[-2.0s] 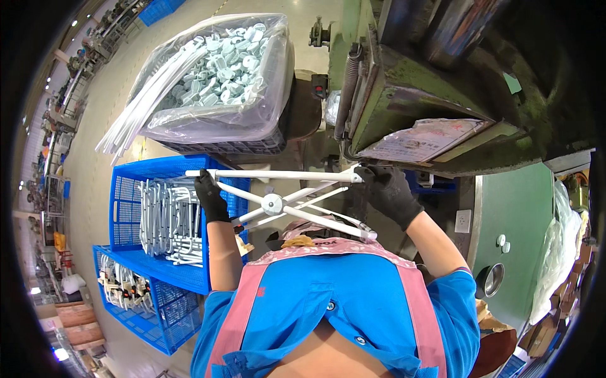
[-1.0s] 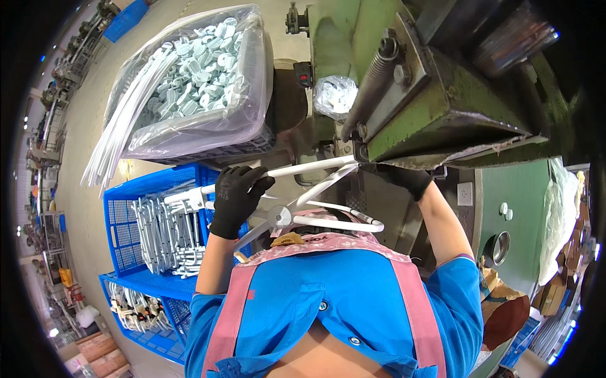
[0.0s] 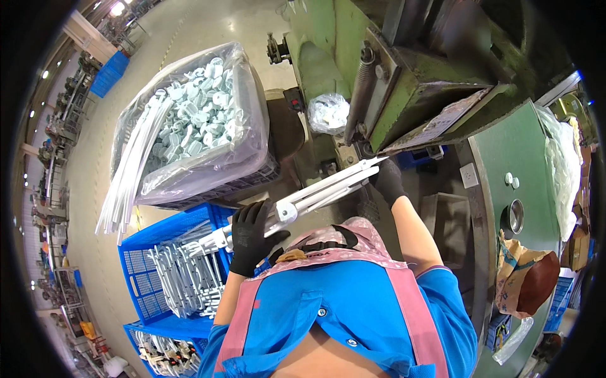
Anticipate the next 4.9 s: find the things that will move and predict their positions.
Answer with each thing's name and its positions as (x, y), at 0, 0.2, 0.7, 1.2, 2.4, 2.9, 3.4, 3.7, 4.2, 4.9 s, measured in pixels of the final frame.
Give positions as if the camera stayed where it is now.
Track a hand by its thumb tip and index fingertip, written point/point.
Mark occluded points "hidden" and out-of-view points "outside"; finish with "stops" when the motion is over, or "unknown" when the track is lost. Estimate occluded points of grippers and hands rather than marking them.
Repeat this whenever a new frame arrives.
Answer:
white folding tubular frame: (295, 206) (294, 209) (293, 211) (305, 226) (362, 221) (350, 223) (342, 225) (343, 227) (345, 227) (380, 219)
round pale plastic joint cap: hidden hidden hidden hidden hidden hidden hidden hidden (222, 114) (362, 166)
round pale plastic joint cap: hidden hidden hidden hidden hidden hidden hidden hidden (222, 152) (349, 195)
left hand: (276, 225)/(268, 201) (269, 230)/(270, 198) (270, 236)/(273, 207) (313, 231)/(307, 203) (218, 142)/(213, 134) (228, 126)/(218, 125) (225, 134)/(220, 127) (201, 118)/(198, 116) (216, 118)/(222, 110) (358, 163)/(361, 164)
right hand: (370, 172)/(371, 164) (369, 171)/(368, 166) (363, 170)/(364, 164) (344, 217)/(341, 206) (394, 236)/(396, 223) (392, 240)/(392, 229) (386, 241)/(387, 230) (387, 243)/(389, 231) (387, 248)/(389, 234) (412, 227)/(410, 216)

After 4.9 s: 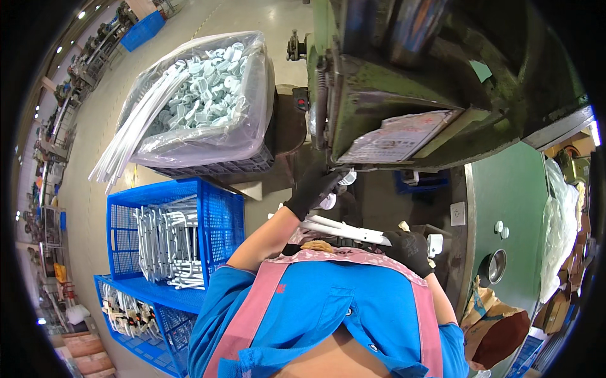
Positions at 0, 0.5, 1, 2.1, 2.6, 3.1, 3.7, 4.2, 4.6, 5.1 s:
white folding tubular frame: (355, 232) (368, 222) (354, 213) (324, 183) (328, 185) (326, 184) (325, 187) (332, 183) (335, 182) (351, 182)
round pale plastic joint cap: (328, 200) hidden hidden hidden hidden (312, 230) (307, 215) (326, 219) (313, 195) (342, 175)
left hand: (344, 172)/(347, 173) (339, 191)/(334, 176) (340, 186)/(331, 168) (258, 186)/(255, 172) (261, 184)/(254, 170) (319, 237)/(322, 218) (308, 208)/(317, 192) (331, 221)/(333, 210) (301, 194)/(314, 176) (348, 182)/(336, 164)
right hand: (385, 248)/(386, 237) (401, 228)/(399, 218) (385, 218)/(384, 204) (370, 182)/(367, 167) (369, 174)/(365, 166) (367, 186)/(367, 171) (361, 191)/(364, 167) (360, 192)/(363, 172) (359, 194)/(364, 173) (357, 190)/(362, 178)

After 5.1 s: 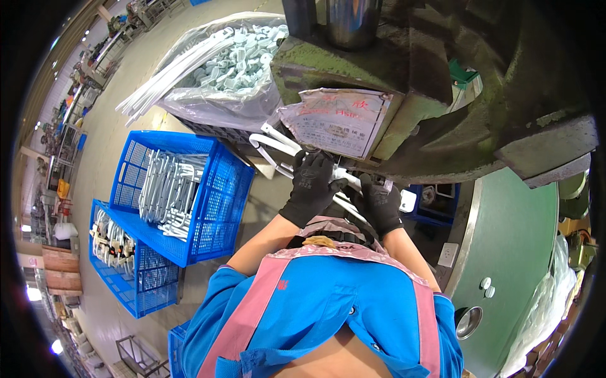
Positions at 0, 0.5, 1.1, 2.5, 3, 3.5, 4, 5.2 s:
white folding tubular frame: (344, 182) (337, 184) (330, 180) (343, 234) (357, 229) (360, 227) stops
round pale plastic joint cap: (337, 172) (336, 175) (346, 178) (358, 258) (373, 255) (379, 253) (382, 254) (391, 245)
left hand: (341, 181)/(334, 160) (325, 179)/(320, 154) (276, 124)/(282, 128) (323, 161)/(325, 165) (341, 156)/(339, 165) (348, 164)/(342, 170) (295, 145)/(301, 136) (160, 107)/(177, 87)
right hand: (348, 192)/(357, 182) (355, 199)/(364, 179) (363, 196)/(370, 183) (350, 271)/(364, 259) (366, 268)/(379, 256) (379, 266)/(386, 262) (371, 265)/(383, 253) (380, 256)/(391, 238)

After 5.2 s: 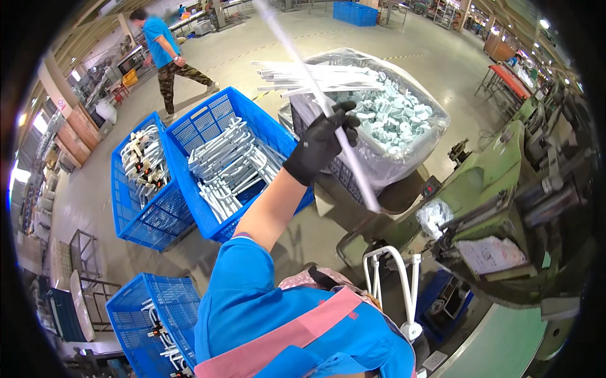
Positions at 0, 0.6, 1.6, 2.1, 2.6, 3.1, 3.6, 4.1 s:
white folding tubular frame: (398, 302) (397, 318) (411, 317) (414, 321) (407, 319) (399, 316) (400, 316) (406, 319)
round pale plastic joint cap: (411, 331) hidden (425, 327) (420, 327) (410, 329) (405, 327) (405, 325) (412, 328)
long straight white tube: (320, 102) (381, 264) (415, 309) (436, 322) (419, 315) (411, 298) (408, 300) (417, 311)
left hand: (336, 112)/(355, 107) (412, 307)/(423, 304) (383, 258)/(405, 251) (386, 265)/(399, 258) (367, 262)/(380, 254) (361, 236)/(376, 232) (362, 236)/(377, 232) (376, 256)/(390, 252)
right hand: (398, 335)/(414, 326) (407, 330)/(424, 315) (414, 339)/(423, 333) (441, 369)/(452, 377) (439, 360)/(442, 355) (447, 360)/(449, 351) (445, 358)/(449, 352) (441, 362)/(441, 354)

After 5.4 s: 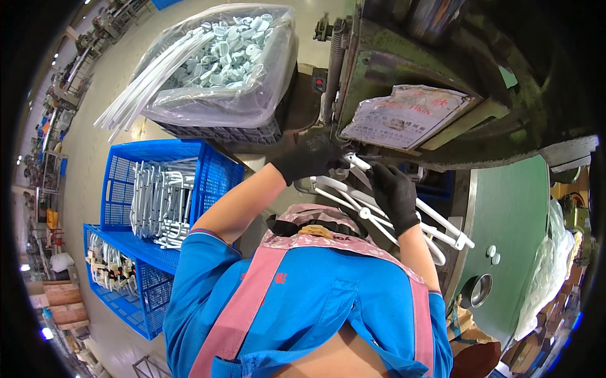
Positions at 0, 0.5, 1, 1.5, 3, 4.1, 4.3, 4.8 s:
white folding tubular frame: (379, 208) (382, 211) (378, 211) (377, 214) (369, 199) (280, 295) (282, 324) (250, 359)
long straight white tube: (415, 201) (413, 212) (392, 199) (389, 209) (387, 197) hidden hidden hidden
left hand: (350, 162)/(355, 145) (336, 164)/(349, 155) (327, 192)/(341, 134) (335, 171)/(347, 144) (342, 163)/(357, 137) (292, 323)/(283, 308) (282, 355)/(266, 348) (260, 369)/(243, 365)
right hand: (371, 176)/(373, 168) (366, 177)/(367, 172) (386, 228)/(396, 195) (388, 232)/(395, 198) (389, 229)/(400, 198) (321, 278)/(304, 256) (304, 283)/(294, 278) (239, 336)/(260, 334)

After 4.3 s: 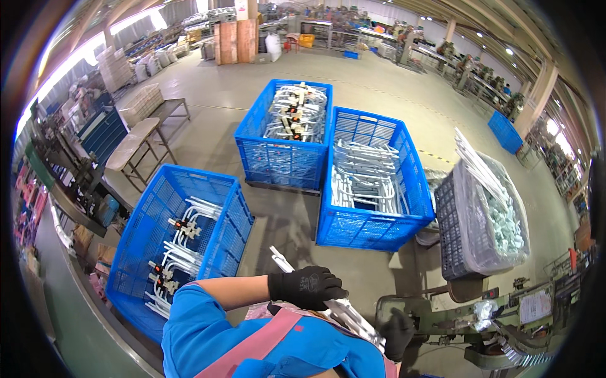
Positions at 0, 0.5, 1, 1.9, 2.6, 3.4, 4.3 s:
white folding tubular frame: (329, 302) (269, 262) (265, 219) (166, 211) (160, 209) (170, 262) (171, 283)
round pale plastic joint cap: hidden hidden hidden (165, 183) (156, 171) hidden hidden
long straight white tube: hidden hidden hidden (139, 187) (134, 183) (152, 205) hidden
left hand: (324, 307)/(347, 294) (291, 280)/(305, 264) (300, 226)/(300, 201) (101, 210)/(94, 209) (102, 218)/(99, 216) (189, 314)/(191, 317) (193, 296)/(192, 301)
right hand: (393, 319)/(393, 311) (345, 265)/(332, 283) (313, 176)/(312, 180) (189, 187)/(178, 193) (180, 178)/(167, 187) (159, 213)/(158, 213) (223, 237)/(224, 232)

